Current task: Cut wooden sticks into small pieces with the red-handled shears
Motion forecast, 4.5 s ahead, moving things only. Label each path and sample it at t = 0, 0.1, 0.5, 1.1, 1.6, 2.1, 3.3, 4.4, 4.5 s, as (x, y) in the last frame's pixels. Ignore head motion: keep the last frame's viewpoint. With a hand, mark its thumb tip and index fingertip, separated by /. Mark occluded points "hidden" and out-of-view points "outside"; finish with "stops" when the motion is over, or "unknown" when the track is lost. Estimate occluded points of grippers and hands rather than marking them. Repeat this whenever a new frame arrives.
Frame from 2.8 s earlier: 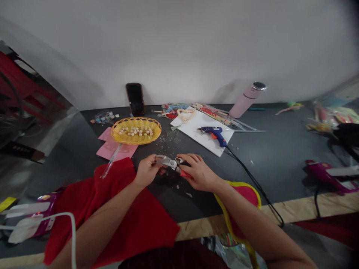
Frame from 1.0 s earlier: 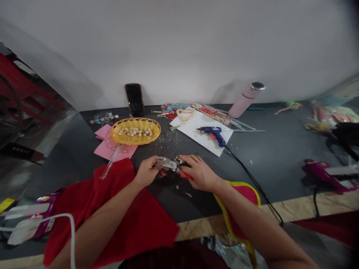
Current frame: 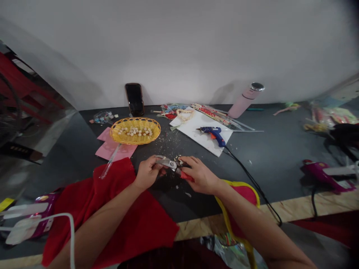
red-handled shears: (174, 166) (175, 167) (175, 167) (175, 169) (174, 163) (175, 166) (174, 163) (184, 152) (184, 152)
thin wooden stick: (160, 164) (160, 164) (162, 165) (161, 167) (160, 162) (161, 164) (159, 162) (166, 159) (166, 159)
left hand: (162, 164)/(166, 166) (162, 163)/(166, 165) (166, 166)/(163, 168) (165, 167)/(164, 168) (164, 162)/(164, 160) (165, 164)/(164, 165) (164, 163)/(165, 160) (163, 160)/(162, 156) (162, 160)/(160, 158)
right hand: (188, 177)/(180, 174) (188, 177)/(180, 174) (188, 176)/(177, 171) (189, 178)/(179, 173) (188, 174)/(178, 167) (187, 176)/(178, 170) (187, 174)/(177, 167) (190, 166)/(183, 157) (190, 166)/(183, 156)

